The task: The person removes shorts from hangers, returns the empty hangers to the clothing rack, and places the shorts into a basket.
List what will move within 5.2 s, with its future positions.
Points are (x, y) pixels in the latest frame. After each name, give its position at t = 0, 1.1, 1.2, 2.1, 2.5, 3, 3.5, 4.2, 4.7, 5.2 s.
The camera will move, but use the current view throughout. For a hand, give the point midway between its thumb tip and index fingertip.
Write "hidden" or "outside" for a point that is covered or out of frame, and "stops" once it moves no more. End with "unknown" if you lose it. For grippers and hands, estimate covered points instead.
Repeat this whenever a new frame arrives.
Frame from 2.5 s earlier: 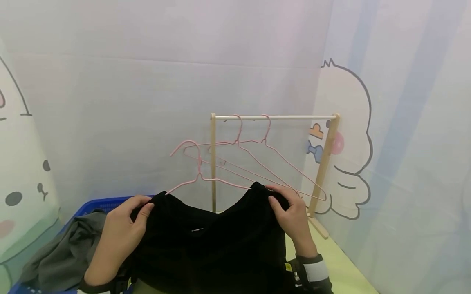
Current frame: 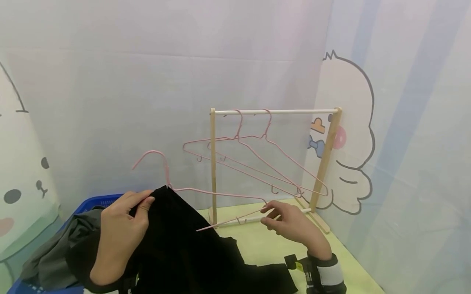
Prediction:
black shorts: (180, 249) (182, 251) (184, 251) (180, 257) (180, 260) (198, 266) (218, 274) (218, 270) stops
pink wire hanger: (173, 206) (201, 211) (204, 211) (245, 198) (261, 197) (269, 192) (268, 191) (275, 192) (308, 195) (319, 200)
left hand: (157, 194) (184, 199) (183, 199) (157, 205) (139, 209) (192, 224) (219, 255) (223, 233) (212, 173) (220, 167)
right hand: (263, 215) (237, 205) (240, 204) (279, 194) (297, 194) (304, 192) (302, 192) (311, 192) (344, 198) (357, 203)

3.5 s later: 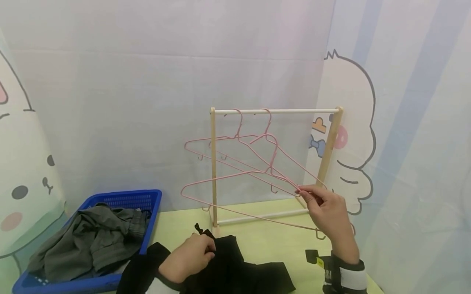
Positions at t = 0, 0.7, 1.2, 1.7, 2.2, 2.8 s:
pink wire hanger: (266, 190) (273, 192) (307, 194) (318, 200) (334, 170) (346, 145)
left hand: (218, 253) (222, 231) (212, 172) (220, 166) stops
right hand: (301, 191) (309, 192) (342, 198) (356, 203) (380, 178) (388, 150)

